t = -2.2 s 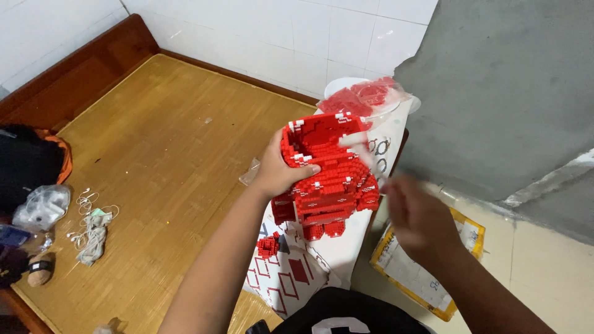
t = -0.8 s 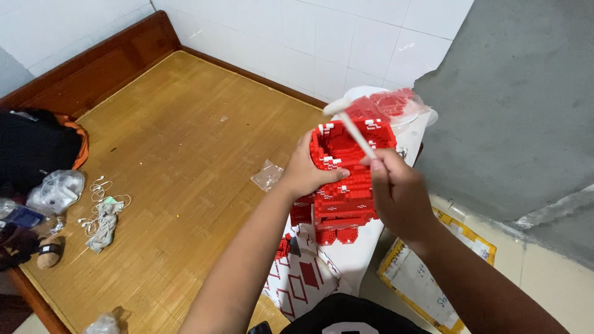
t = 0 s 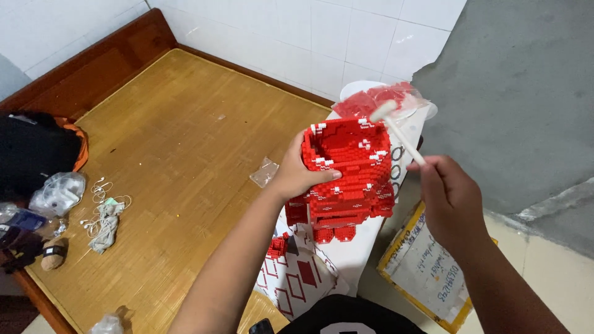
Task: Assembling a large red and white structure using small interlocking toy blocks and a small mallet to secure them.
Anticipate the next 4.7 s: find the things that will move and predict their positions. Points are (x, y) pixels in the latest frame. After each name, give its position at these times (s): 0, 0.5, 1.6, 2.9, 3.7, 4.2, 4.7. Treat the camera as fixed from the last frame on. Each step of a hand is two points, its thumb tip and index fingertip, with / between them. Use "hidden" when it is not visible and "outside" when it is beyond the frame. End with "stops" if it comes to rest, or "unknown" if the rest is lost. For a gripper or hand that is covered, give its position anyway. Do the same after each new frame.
large red and white block structure: (347, 176) (340, 176) (346, 176) (387, 164) (383, 168) (390, 156) (351, 169)
small white mallet: (401, 136) (337, 111) (407, 148) (419, 181) (408, 179) (412, 190) (397, 165)
left hand: (342, 181)/(319, 131) (337, 179)/(316, 132) (337, 175)/(316, 130) (388, 137)/(368, 107) (387, 141)/(367, 118) (385, 120)/(361, 96) (278, 186)/(279, 175)
right hand: (428, 166)/(410, 173) (364, 143)/(357, 137) (438, 181)/(416, 195) (445, 198)/(432, 204) (427, 194)/(414, 204) (417, 205)/(416, 212) (384, 206)/(402, 193)

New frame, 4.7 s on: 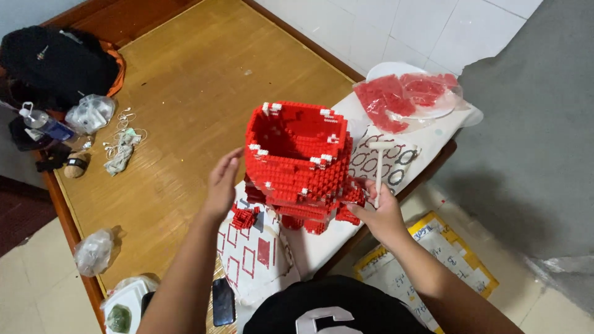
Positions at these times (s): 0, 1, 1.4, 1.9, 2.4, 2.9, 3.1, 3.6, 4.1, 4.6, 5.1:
small white mallet: (379, 173) (404, 193) (376, 216) (403, 186) (386, 173) (386, 172) (387, 174) (397, 180) (377, 201) (438, 205) (386, 228)
left hand: (236, 161)/(244, 150) (249, 213)/(242, 193) (263, 226)/(249, 196) (269, 227)/(250, 199) (281, 225)/(234, 163) (292, 217)/(276, 171) (296, 218)/(275, 174) (299, 222)/(283, 184) (293, 219)/(273, 181) (292, 218)/(273, 179) (290, 216)/(280, 188)
right hand: (348, 212)/(373, 204) (389, 209)/(390, 223) (395, 234)/(391, 248) (374, 210)/(390, 211) (348, 191)/(368, 196) (348, 193)/(369, 199) (348, 194)/(370, 199) (387, 198)/(386, 210) (390, 227)/(383, 230) (426, 226)/(411, 227) (397, 246)/(396, 259)

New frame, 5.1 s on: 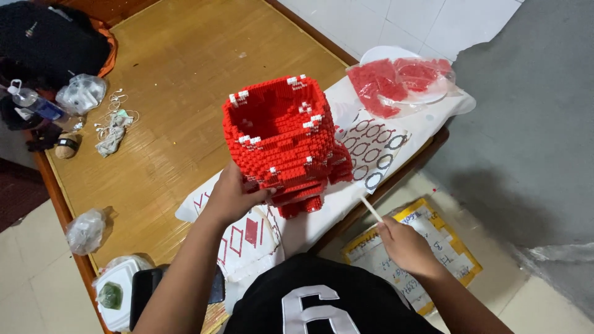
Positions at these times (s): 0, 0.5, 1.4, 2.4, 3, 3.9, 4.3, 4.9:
large red and white block structure: (282, 147) (282, 144) (290, 144) (263, 157) (271, 155) (280, 151) stops
small white mallet: (369, 207) (372, 205) (316, 247) (288, 173) (276, 161) (293, 175) (283, 233) (259, 140)
left hand: (270, 191)/(262, 163) (259, 198)/(251, 163) (231, 199)/(239, 170) (227, 171)/(220, 91) (239, 163)/(231, 98) (222, 179)/(219, 125) (227, 211)/(229, 169) (242, 155)/(226, 94)
right hand: (379, 225)/(378, 237) (384, 223)/(382, 234) (334, 267)/(338, 272) (296, 221)/(296, 216) (285, 197)/(292, 199) (297, 221)/(291, 216) (292, 258)/(291, 255) (271, 178)/(271, 175)

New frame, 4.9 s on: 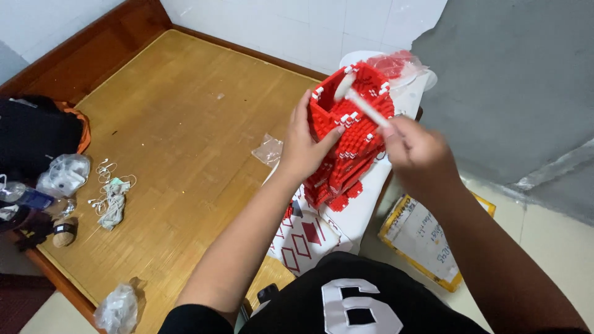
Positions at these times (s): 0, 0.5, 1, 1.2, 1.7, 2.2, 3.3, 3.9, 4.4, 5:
large red and white block structure: (347, 135) (348, 136) (347, 134) (347, 135) (347, 131) (353, 124) (349, 120) (349, 125) (345, 129) (344, 130)
small white mallet: (365, 107) (338, 110) (400, 80) (401, 98) (434, 128) (431, 108) (408, 64) (367, 28) (366, 48) (371, 68)
left hand: (344, 129)/(310, 89) (340, 130)/(310, 92) (341, 130)/(310, 93) (340, 132)/(309, 94) (346, 118)/(302, 77) (371, 103)/(330, 71) (362, 116)/(308, 86) (362, 126)/(305, 91) (357, 125)/(303, 93) (355, 128)/(299, 98)
right hand: (387, 131)/(379, 133) (365, 131)/(362, 139) (415, 119)/(400, 114) (418, 136)/(410, 135) (448, 159)/(432, 162) (448, 136)/(429, 135) (426, 87)/(414, 94) (390, 48)/(381, 61) (390, 65)/(379, 80) (393, 79)/(383, 92)

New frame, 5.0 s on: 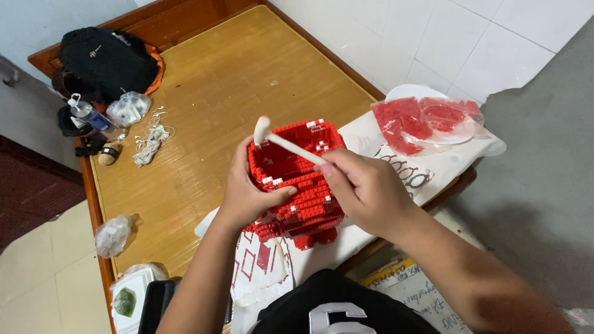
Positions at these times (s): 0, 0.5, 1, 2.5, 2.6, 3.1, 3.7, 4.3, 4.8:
small white mallet: (291, 148) (405, 160) (386, 206) hidden hidden (378, 192) stops
left hand: (292, 192)/(257, 136) (292, 194)/(258, 138) (286, 196)/(252, 138) (278, 176)/(264, 120) (280, 178)/(264, 122) (222, 162)/(244, 134) (276, 228)/(267, 166) (288, 231)/(275, 195) (298, 231)/(279, 191)
right hand: (328, 165)/(320, 172) (426, 186)/(410, 197) (397, 218)/(392, 221) (327, 152)/(308, 127) (330, 151)/(308, 127) (382, 137)/(380, 118) (394, 216)/(411, 212) (392, 217)/(400, 216) (379, 168)/(376, 159)

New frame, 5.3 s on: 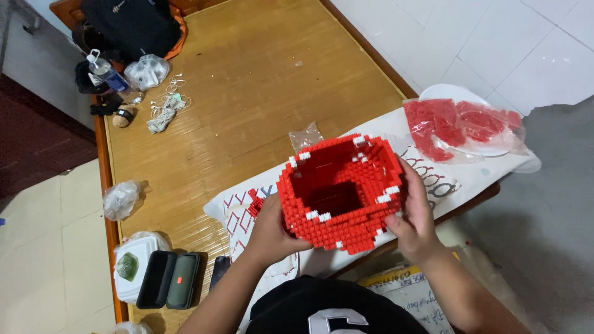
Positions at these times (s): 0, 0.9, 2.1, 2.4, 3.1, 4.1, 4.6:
large red and white block structure: (340, 193) (344, 213) (329, 187) (323, 184) (330, 183) stops
small white mallet: hidden hidden hidden hidden (398, 195) (448, 234) (414, 314)
left hand: (322, 240)/(305, 193) (319, 246)/(316, 197) (284, 141)/(295, 101) (297, 159)/(319, 112) (294, 157)/(315, 115) (360, 157)/(376, 113) (262, 224)/(274, 227)
right hand: (383, 218)/(393, 160) (387, 236)/(402, 173) (370, 182)/(379, 126) (342, 198)/(349, 147) (392, 216)/(410, 212) (433, 265)/(424, 268) outside

